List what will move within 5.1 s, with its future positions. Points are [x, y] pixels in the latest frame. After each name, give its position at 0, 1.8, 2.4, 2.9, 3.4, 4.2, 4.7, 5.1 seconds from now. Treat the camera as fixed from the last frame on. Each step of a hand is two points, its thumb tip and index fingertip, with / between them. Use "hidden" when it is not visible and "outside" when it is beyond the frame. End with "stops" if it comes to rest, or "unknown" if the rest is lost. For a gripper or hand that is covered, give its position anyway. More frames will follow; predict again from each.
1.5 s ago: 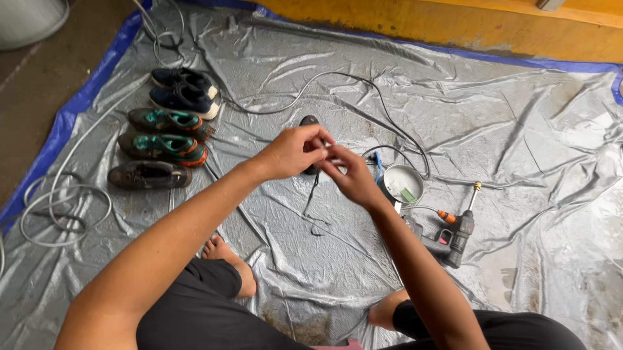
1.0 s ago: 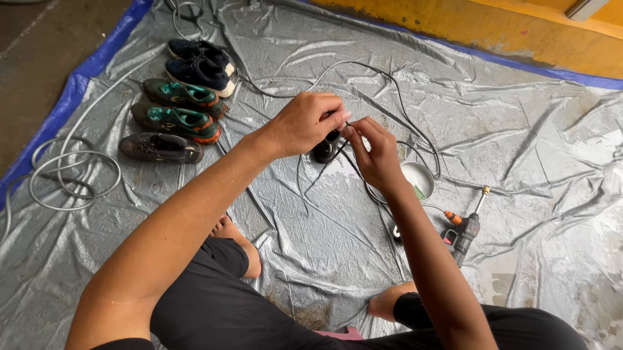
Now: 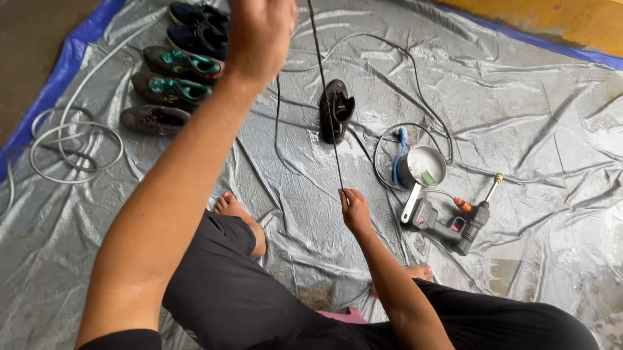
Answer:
black shoelace: [325, 92] [429, 87] [425, 80] [420, 71] [387, 132] [345, 137] [318, 149] [344, 136]
left hand: outside/[281, 18] [360, 168]/[348, 174] [316, 195]/[309, 190] [420, 93]/[413, 94] [399, 70]/[387, 81] [400, 65]/[392, 70] [337, 43]/[349, 58] [333, 51]/[337, 58]

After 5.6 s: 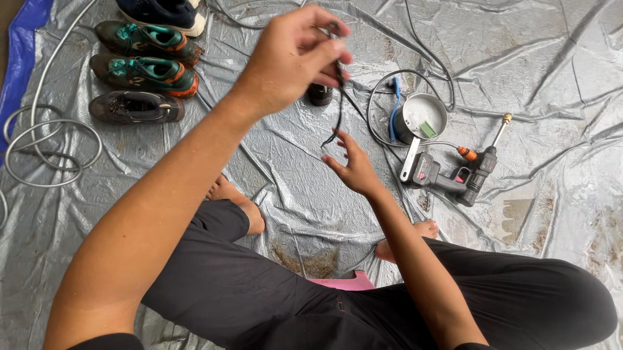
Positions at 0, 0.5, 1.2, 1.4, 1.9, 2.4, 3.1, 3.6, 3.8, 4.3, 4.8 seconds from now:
black shoelace: [341, 97] [314, 104] [365, 115] [376, 110] [327, 155] [374, 100] [344, 148] [344, 140] [336, 151] stops
green scrub brush: [427, 129] [427, 129] [427, 129] [427, 129] [427, 129] [427, 129] [425, 121] [334, 147] [318, 172] [323, 176] [324, 172]
left hand: [342, 49]/[346, 41] [271, 6]/[274, 9] [352, 141]/[349, 118] [351, 129]/[347, 131] [345, 160]/[347, 170] [375, 105]/[374, 115] [320, 174]/[317, 177] [317, 177]/[314, 173] [315, 182]/[314, 180] [319, 184]/[318, 185] [317, 185]/[312, 188]
right hand: [325, 165]/[335, 136] [333, 154]/[332, 155] [375, 105]/[380, 105] [379, 98]/[384, 102] [336, 180]/[333, 183] [360, 158]/[356, 160] [425, 128]/[429, 118] [341, 157]/[344, 149] [321, 182]/[323, 172] [328, 180]/[331, 172] [331, 179]/[331, 169]

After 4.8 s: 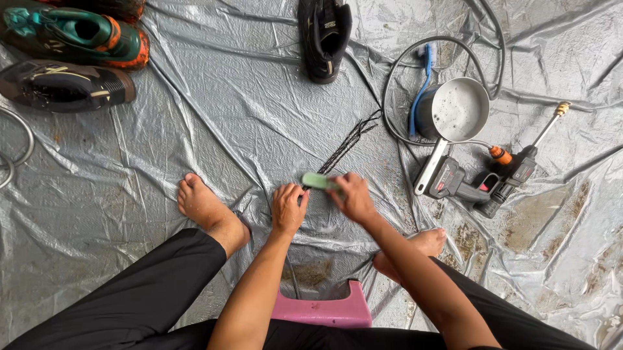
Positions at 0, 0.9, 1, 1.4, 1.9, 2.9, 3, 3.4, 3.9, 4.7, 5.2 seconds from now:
black shoelace: [343, 149] [337, 155] [338, 158] [340, 153] [342, 155] [346, 161] [343, 163] [346, 162] [324, 179] [337, 176] [337, 175]
green scrub brush: [321, 182] [313, 183] [319, 181] [312, 181] [310, 181] [324, 174] [308, 192] [328, 172] [334, 166] [387, 161] [386, 160]
left hand: [312, 195]/[306, 199] [306, 200]/[299, 204] [306, 200]/[299, 204] [305, 201]/[299, 205] [302, 199]/[297, 203] [302, 202]/[297, 206] stops
right hand: [330, 191]/[330, 179] [333, 180]/[337, 169] [326, 189]/[329, 179] [324, 186]/[330, 179] [322, 188]/[328, 179] [330, 185]/[337, 181] [317, 202]/[322, 193] [332, 186]/[342, 178] [337, 183]/[345, 178] [378, 174]/[388, 169] [378, 175]/[390, 168]

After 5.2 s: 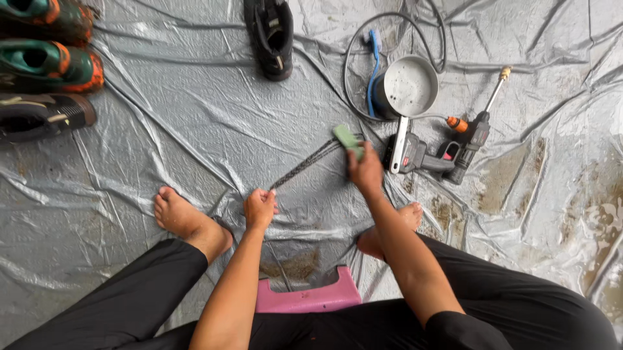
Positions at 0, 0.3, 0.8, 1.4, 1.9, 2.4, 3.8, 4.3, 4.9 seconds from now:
black shoelace: [307, 162] [307, 161] [308, 159] [306, 160] [301, 163] [303, 161] [302, 165] [302, 171] [292, 184]
green scrub brush: [349, 140] [279, 190] [384, 87] [406, 87] [330, 151] [329, 146] [370, 135] stops
left hand: [276, 194]/[274, 201] [277, 193]/[274, 200] [276, 194]/[273, 200] [278, 192]/[274, 198] [276, 194]/[274, 200] [277, 192]/[274, 199] [280, 201]/[269, 193] [275, 206]/[274, 204] [315, 173]/[315, 168]
right hand: [344, 156]/[355, 148] [291, 192]/[295, 181] [379, 113]/[392, 105] [396, 102]/[404, 104] [327, 175]/[328, 166] [327, 167]/[329, 160] [345, 160]/[349, 139] [321, 194]/[318, 171] [293, 173]/[290, 171]

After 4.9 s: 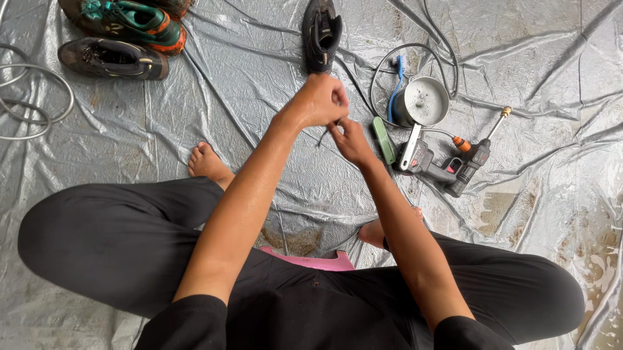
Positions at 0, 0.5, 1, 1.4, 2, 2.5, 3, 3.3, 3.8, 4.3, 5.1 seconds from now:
green scrub brush: [384, 140] [384, 140] [384, 140] [380, 131] [356, 115] [350, 109] [355, 104] [324, 141] [332, 132] [342, 124] [316, 148]
left hand: [348, 117]/[348, 115] [328, 120]/[347, 137] [323, 145]/[329, 149] [314, 152]/[319, 160] [313, 150]/[318, 159] [312, 150]/[316, 160] [311, 146]/[315, 156] stops
right hand: [325, 129]/[323, 130] [348, 98]/[340, 107] [333, 118]/[342, 117] [374, 145]/[380, 124] [350, 117]/[350, 107] [345, 114]/[345, 104] [349, 106]/[350, 96] [330, 138]/[329, 133] [338, 135]/[338, 128] [344, 130]/[346, 127] [327, 146]/[327, 142]

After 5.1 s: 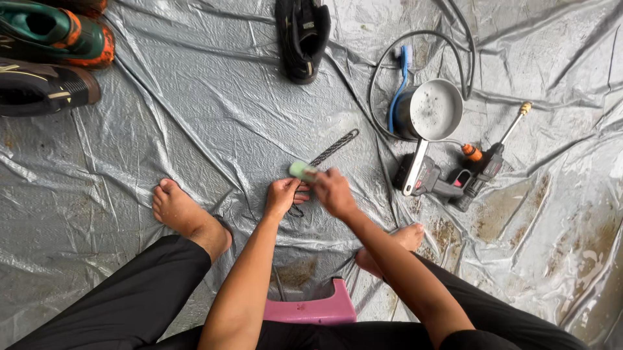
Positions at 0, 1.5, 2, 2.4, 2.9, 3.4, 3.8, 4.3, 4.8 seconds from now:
black shoelace: [325, 155] [325, 157] [317, 163] [328, 159] [334, 151] [332, 159] [323, 160] [291, 167] [298, 174]
green scrub brush: [306, 173] [455, 109] [419, 129] [316, 172] [310, 178] [301, 185] [295, 183] [317, 173] [332, 163]
left hand: [304, 181]/[309, 186] [305, 181]/[309, 187] [294, 173]/[299, 176] [292, 182]/[294, 186] [294, 188]/[295, 188] [270, 188]/[270, 191] [257, 179]/[258, 180] [225, 182]/[233, 190] [213, 178]/[217, 180]
right hand: [319, 179]/[318, 174] [438, 122]/[445, 110] [408, 146]/[415, 135] [320, 187]/[320, 174] [317, 191]/[316, 180] [309, 201]/[306, 194] [305, 195]/[302, 188] [320, 191]/[319, 184] [332, 182]/[332, 169]

